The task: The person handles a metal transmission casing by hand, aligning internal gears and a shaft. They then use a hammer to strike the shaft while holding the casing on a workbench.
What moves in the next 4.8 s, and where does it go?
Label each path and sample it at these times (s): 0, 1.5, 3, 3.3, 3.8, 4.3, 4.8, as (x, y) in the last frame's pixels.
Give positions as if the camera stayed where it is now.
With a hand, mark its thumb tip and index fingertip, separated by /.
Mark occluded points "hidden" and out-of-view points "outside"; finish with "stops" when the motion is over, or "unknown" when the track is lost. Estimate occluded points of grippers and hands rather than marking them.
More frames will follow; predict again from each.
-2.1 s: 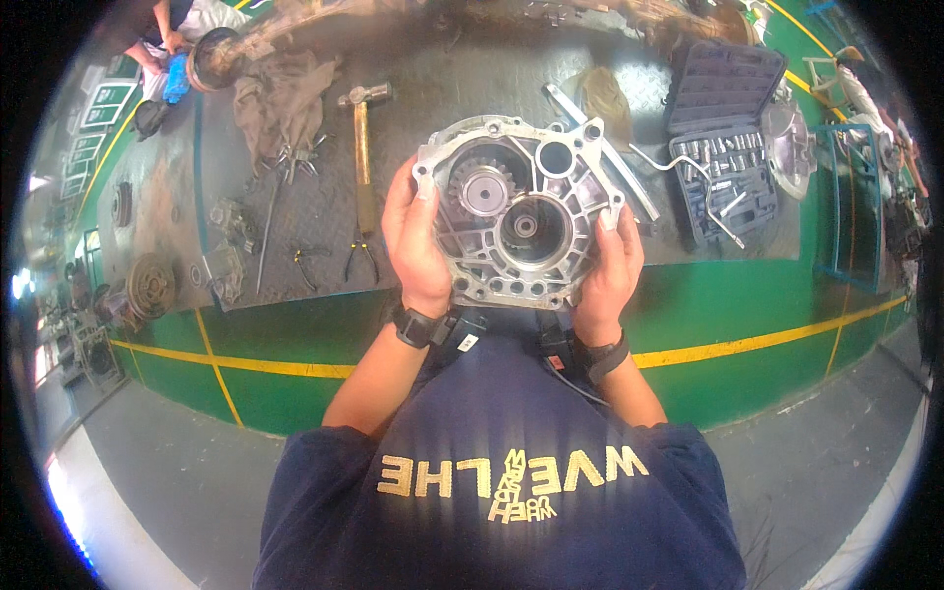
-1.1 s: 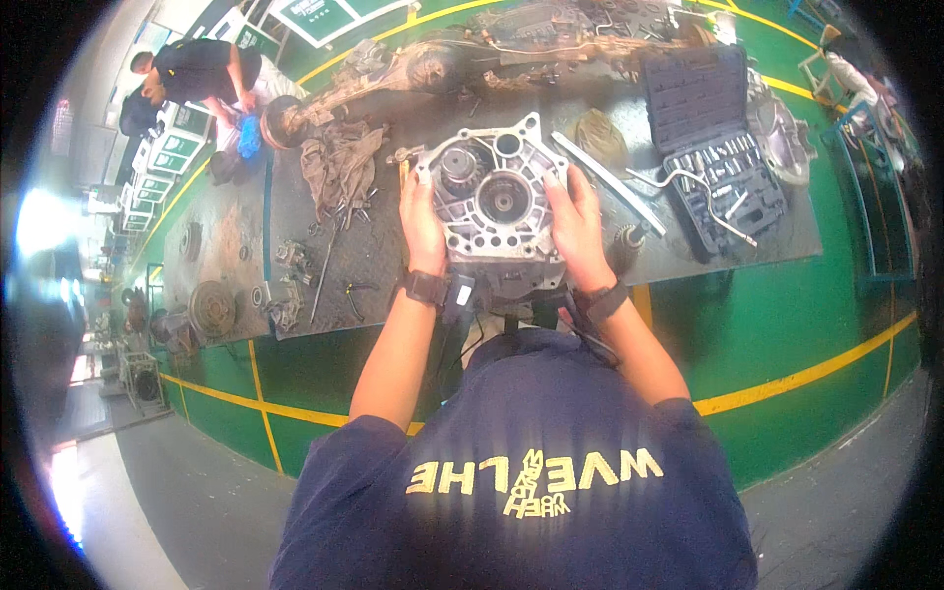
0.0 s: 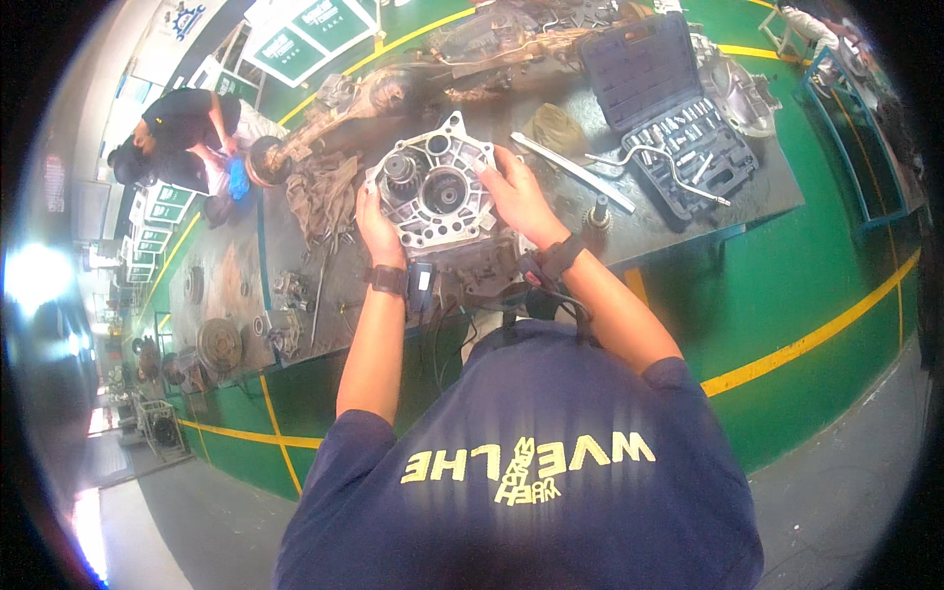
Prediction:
chrome crank speed wrench: (664, 162) (664, 162) (663, 168) (655, 169) (655, 168) (587, 153) (502, 152)
left hand: (372, 185)/(383, 171) (387, 192)/(393, 178) (381, 199)/(387, 184) (373, 202)/(383, 188) (377, 199)/(388, 183) (384, 200)/(391, 185) (385, 195)/(392, 180)
right hand: (479, 168)/(482, 154) (500, 177)/(503, 160) (699, 216)/(706, 202) (699, 208)/(702, 202) (681, 217)/(691, 222) (625, 226)/(627, 254) (559, 261)/(563, 288)

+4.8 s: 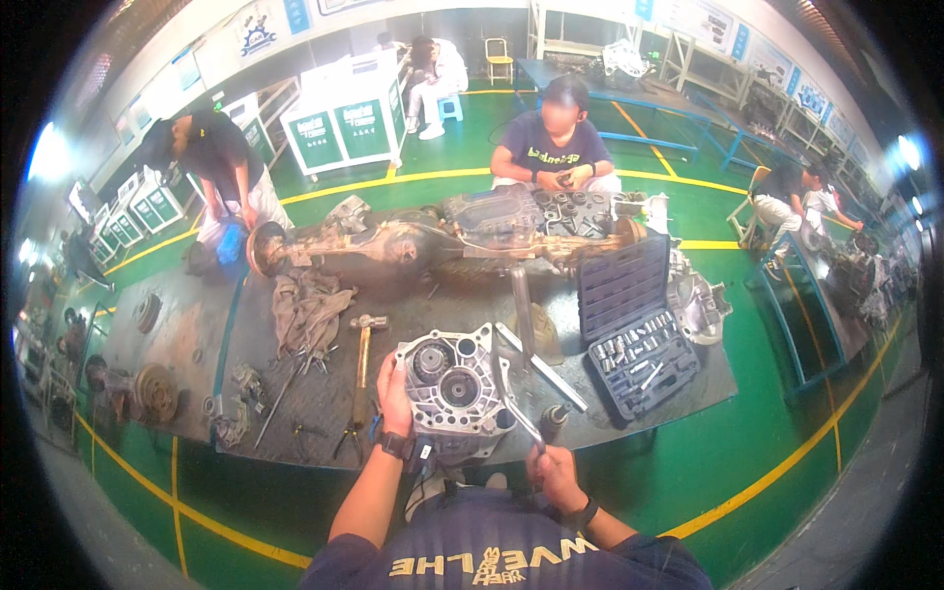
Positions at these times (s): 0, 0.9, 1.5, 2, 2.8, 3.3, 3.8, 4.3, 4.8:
chrome crank speed wrench: (512, 361) (508, 367) (485, 370) (484, 369) (513, 380) (504, 357) (433, 407) (441, 395) (443, 382)
right hand: (542, 458)/(535, 474) (533, 462)/(531, 476) (527, 457)/(526, 481) (527, 459)/(528, 482) (545, 451)/(547, 471) (526, 455)/(525, 472) (492, 474)/(498, 483) (497, 461)/(503, 474) (502, 459)/(511, 477)

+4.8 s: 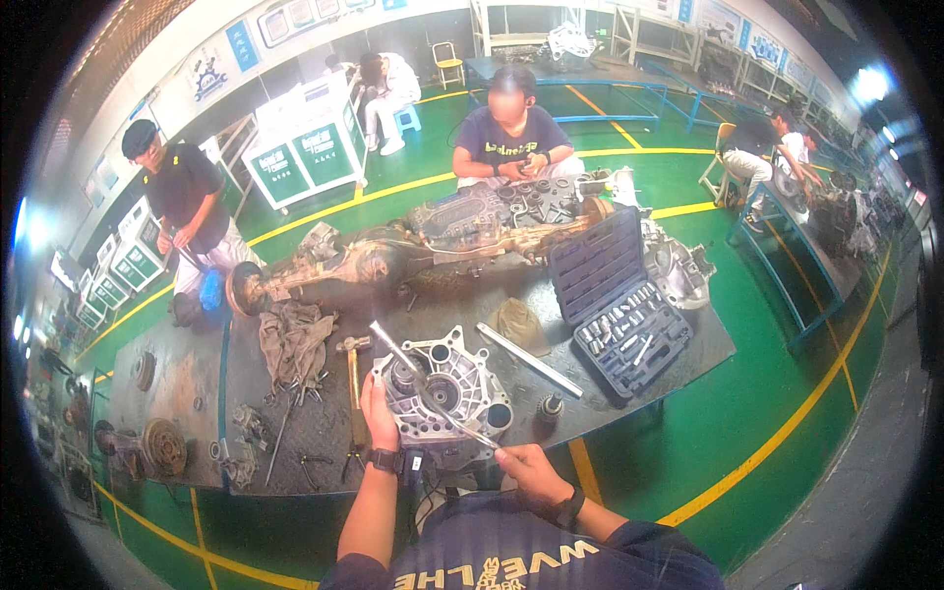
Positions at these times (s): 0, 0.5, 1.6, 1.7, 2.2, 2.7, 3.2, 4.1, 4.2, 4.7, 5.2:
metal transmission casing: (440, 392) (439, 391) (439, 399) (438, 398) (438, 393) (444, 385) (468, 402) (454, 394) (455, 393) (451, 403) (455, 401)
chrome crank speed wrench: (423, 388) (425, 383) (432, 385) (433, 386) (435, 388) (464, 370) (484, 394) (407, 388) (440, 353) (450, 387) (456, 387)
left hand: (377, 382)/(378, 368) (378, 382)/(382, 367) (379, 384)/(385, 370) (379, 385)/(385, 371) (381, 376)/(389, 361) (395, 371)/(399, 356) (417, 372)/(412, 361) (396, 380)/(399, 362) (399, 383)/(402, 363) (406, 381)/(407, 361) (411, 378)/(406, 361)
right hand: (498, 454)/(510, 471) (497, 453)/(510, 470) (498, 455)/(505, 475) (498, 455)/(506, 475) (507, 465)/(512, 490) (509, 467)/(514, 494) (533, 459)/(531, 481) (495, 451)/(511, 476) (495, 450)/(514, 475) (532, 456)/(543, 480) (550, 442)/(551, 468)

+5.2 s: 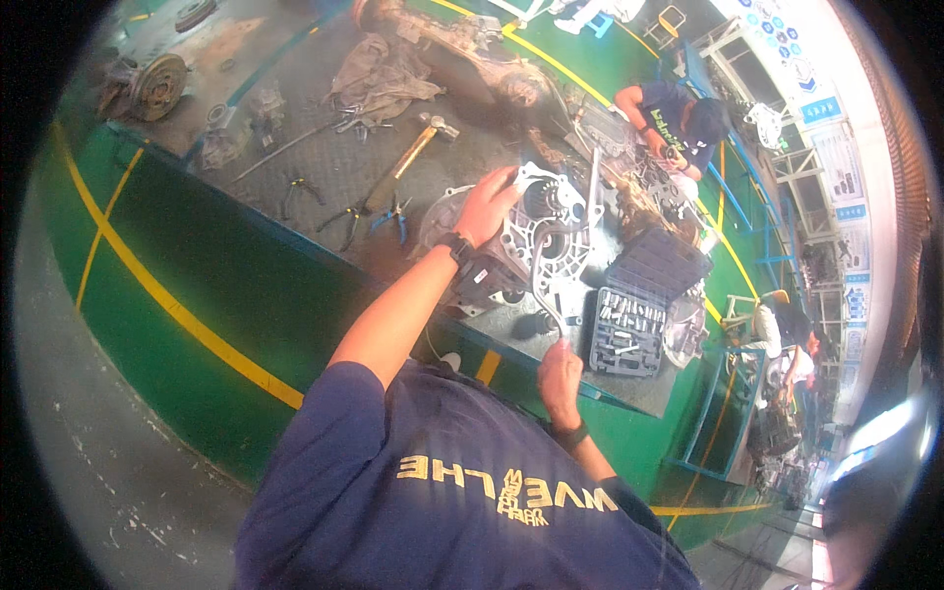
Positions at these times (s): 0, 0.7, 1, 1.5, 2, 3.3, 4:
metal transmission casing: (531, 239) (532, 241) (545, 245) (554, 243) (550, 245) (504, 222) (511, 246)
chrome crank speed wrench: (549, 230) (638, 278) (595, 277) (576, 263) (597, 263) stops
left hand: (517, 188)/(520, 172) (480, 175)/(483, 158) (497, 166)/(494, 164) (506, 175)/(503, 167) (529, 178)/(520, 178) (501, 236)/(501, 200) (515, 240)/(517, 215)
right hand: (579, 337)/(558, 359) (621, 333)/(604, 350) (580, 319)/(575, 330) (558, 318)/(568, 315) (605, 297)/(602, 292) (592, 257)/(587, 258) (604, 292)/(618, 279)

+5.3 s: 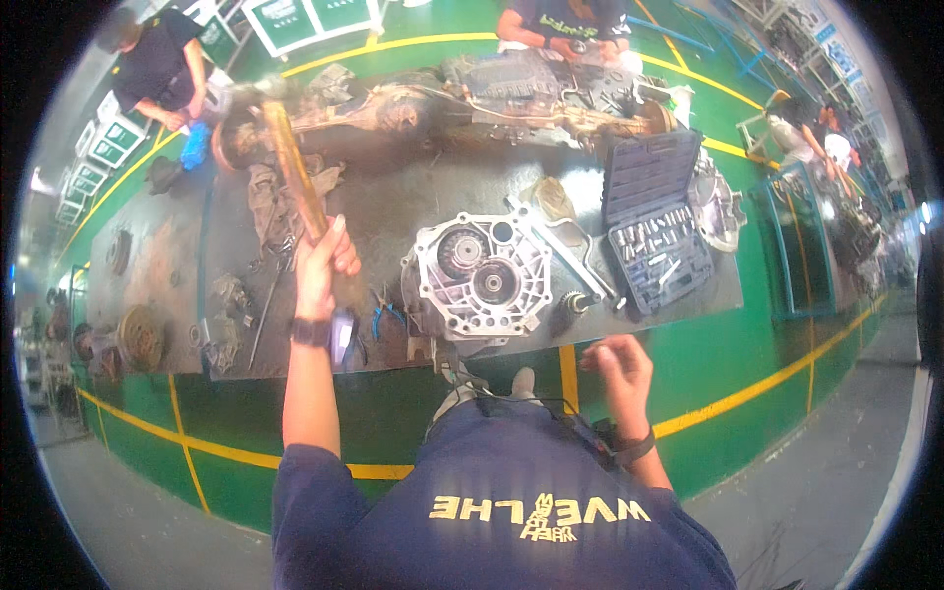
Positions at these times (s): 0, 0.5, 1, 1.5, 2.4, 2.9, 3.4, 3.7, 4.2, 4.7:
metal transmission casing: (481, 280) (481, 280) (482, 281) (483, 275) (481, 278) (438, 285) (448, 279) (443, 275) stops
wooden-handled ball-peen hammer: (295, 174) (575, 346) (584, 359) (668, 397) (582, 367) (623, 382) (619, 392) (612, 396) (567, 326) (584, 304)
left hand: (336, 221)/(337, 224) (581, 427)/(583, 387) (436, 222)/(429, 207) (443, 226)/(447, 220) (442, 233)/(441, 219) (469, 289)/(436, 257) (467, 292)/(441, 250) (466, 299)/(436, 263) (485, 316)/(441, 270) (481, 316)/(438, 268)
right hand: (600, 351)/(598, 349) (565, 437)/(557, 423) (577, 409)/(588, 397) (598, 417)/(605, 422) (562, 418)/(564, 421) (590, 416)/(599, 424) (593, 416)/(597, 431) (616, 403)/(590, 429) (558, 330)/(565, 357) (585, 312)/(571, 353)

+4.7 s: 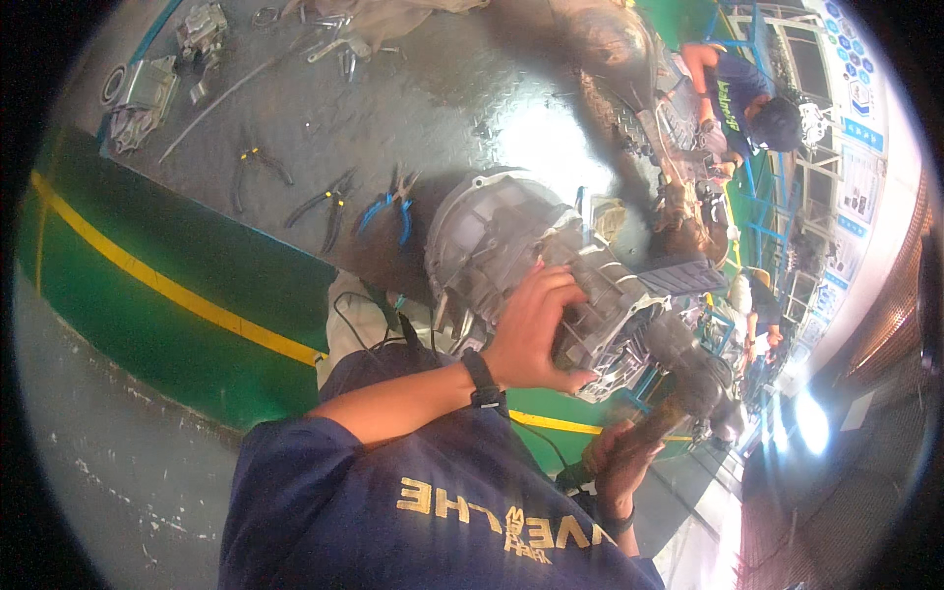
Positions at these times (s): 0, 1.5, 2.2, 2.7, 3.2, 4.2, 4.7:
metal transmission casing: (546, 280) (640, 361) (629, 347) (625, 352) (635, 371) (594, 367) (561, 381)
wooden-handled ball-peen hammer: (656, 422) (583, 431) (636, 384) (658, 352) (660, 336) (573, 451) (603, 453)
left hand: (585, 375)/(582, 294) (568, 336)/(570, 273) (568, 336)/(552, 264) (564, 332)/(549, 267) (566, 325)/(565, 271) (585, 322)/(581, 270) (355, 220)/(362, 191)
right hand: (662, 437)/(613, 438) (588, 453)/(561, 465) (633, 410)/(611, 419) (657, 387)/(633, 390) (660, 377)/(635, 382) (575, 479)/(539, 483) (543, 484)/(545, 472)

